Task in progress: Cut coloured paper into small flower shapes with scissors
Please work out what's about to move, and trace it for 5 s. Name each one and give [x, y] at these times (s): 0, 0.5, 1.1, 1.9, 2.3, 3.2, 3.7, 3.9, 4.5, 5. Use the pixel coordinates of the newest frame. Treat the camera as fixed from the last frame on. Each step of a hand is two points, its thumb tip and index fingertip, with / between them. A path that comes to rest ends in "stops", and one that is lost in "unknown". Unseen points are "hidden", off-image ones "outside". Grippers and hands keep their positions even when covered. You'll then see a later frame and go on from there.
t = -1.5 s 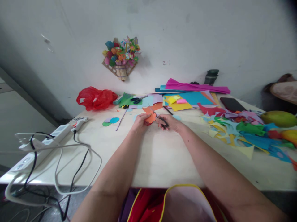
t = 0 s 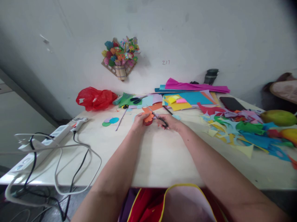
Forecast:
black-handled scissors: [157, 118] [157, 118] [157, 118] [157, 118] [157, 119] [158, 119] [158, 119] [158, 119] [160, 116] [164, 108]
orange paper flower: [148, 117] [147, 115] [146, 114] [145, 113] [145, 112] [145, 111] [145, 111] [145, 111] [147, 111] [150, 113]
right hand: [153, 122]/[157, 122] [153, 122]/[157, 123] [153, 123]/[156, 123] [153, 122]/[157, 123] [153, 123]/[156, 123] [153, 121]/[157, 123] [153, 122]/[157, 123] [153, 121]/[157, 122] [154, 120]/[159, 121] [157, 116]/[161, 112]

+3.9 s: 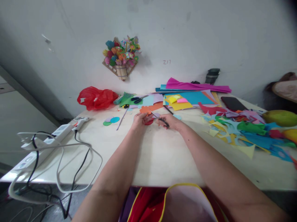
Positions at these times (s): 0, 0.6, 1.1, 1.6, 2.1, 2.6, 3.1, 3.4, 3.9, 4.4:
black-handled scissors: [159, 119] [161, 116] [165, 108] [167, 106] [167, 107] [165, 107] [165, 108] [163, 109] [163, 111] [161, 116]
orange paper flower: [146, 111] [148, 111] [151, 113] [155, 114] [157, 115] [156, 116] [155, 116] [153, 116] [149, 113] [148, 112]
left hand: [148, 113]/[147, 110] [149, 113]/[150, 112] [150, 115]/[153, 113] [152, 117]/[157, 116] [154, 117]/[158, 119] [151, 115]/[154, 116] [153, 121]/[154, 117] [155, 118]/[155, 117] [153, 114]/[151, 114] [151, 115]/[151, 114]
right hand: [153, 120]/[157, 122] [155, 119]/[160, 121] [158, 116]/[162, 111] [160, 112]/[164, 108] [159, 113]/[164, 109] [158, 114]/[163, 110] [158, 113]/[162, 109] [156, 115]/[160, 111] [157, 115]/[161, 115] [156, 118]/[160, 122]

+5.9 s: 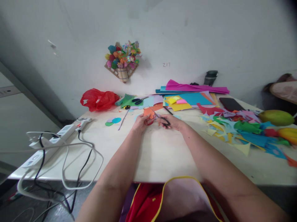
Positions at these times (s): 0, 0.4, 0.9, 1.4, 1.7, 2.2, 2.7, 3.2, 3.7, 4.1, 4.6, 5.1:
black-handled scissors: [160, 117] [159, 117] [159, 118] [160, 118] [159, 118] [159, 118] [159, 118] [164, 109] [162, 110] [161, 113] [158, 115] [158, 117]
orange paper flower: [149, 113] [148, 113] [148, 113] [148, 113] [148, 113] [148, 113] [148, 113] [151, 113] [153, 115] [153, 120] [151, 116] [151, 116]
left hand: [151, 115]/[151, 113] [151, 115]/[150, 113] [151, 115]/[150, 113] [150, 115]/[150, 113] [150, 115]/[150, 113] [150, 115]/[149, 112] [150, 115]/[150, 112] [152, 115]/[153, 113] [156, 117]/[156, 116] [155, 117]/[152, 119] [152, 113]/[150, 114] [152, 113]/[149, 115]
right hand: [155, 120]/[159, 123] [155, 120]/[159, 123] [155, 120]/[158, 123] [155, 120]/[159, 122] [155, 120]/[159, 123] [155, 120]/[159, 122] [155, 120]/[158, 122] [157, 116]/[160, 111] [157, 116]/[159, 111] [157, 119]/[158, 113] [154, 119]/[157, 119] [154, 122]/[157, 122]

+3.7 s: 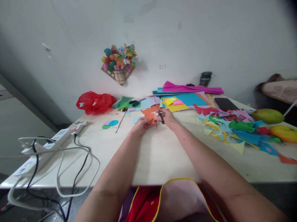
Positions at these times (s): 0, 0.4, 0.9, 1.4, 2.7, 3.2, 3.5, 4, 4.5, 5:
black-handled scissors: [159, 112] [158, 114] [155, 116] stops
left hand: [153, 119]/[153, 117] [152, 119]/[150, 121] [149, 115]/[147, 116] stops
right hand: [154, 118]/[156, 112] [154, 120]/[155, 115] [151, 121]/[154, 121] stops

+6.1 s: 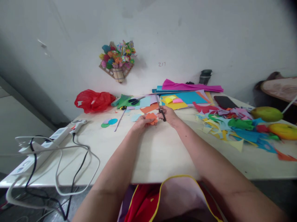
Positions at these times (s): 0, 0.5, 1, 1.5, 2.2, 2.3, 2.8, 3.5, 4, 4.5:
black-handled scissors: [160, 110] [162, 107] [160, 109] [157, 113] [156, 117] stops
orange paper flower: [152, 118] [150, 114] [150, 116] [146, 111] stops
left hand: [155, 120]/[154, 118] [152, 116]/[150, 116] [153, 117]/[152, 117] [148, 112]/[147, 113] [147, 112]/[145, 112] stops
right hand: [155, 116]/[157, 110] [156, 113]/[159, 109] [154, 114]/[157, 110] [153, 117]/[156, 117] [152, 121]/[157, 123] [152, 121]/[156, 123] stops

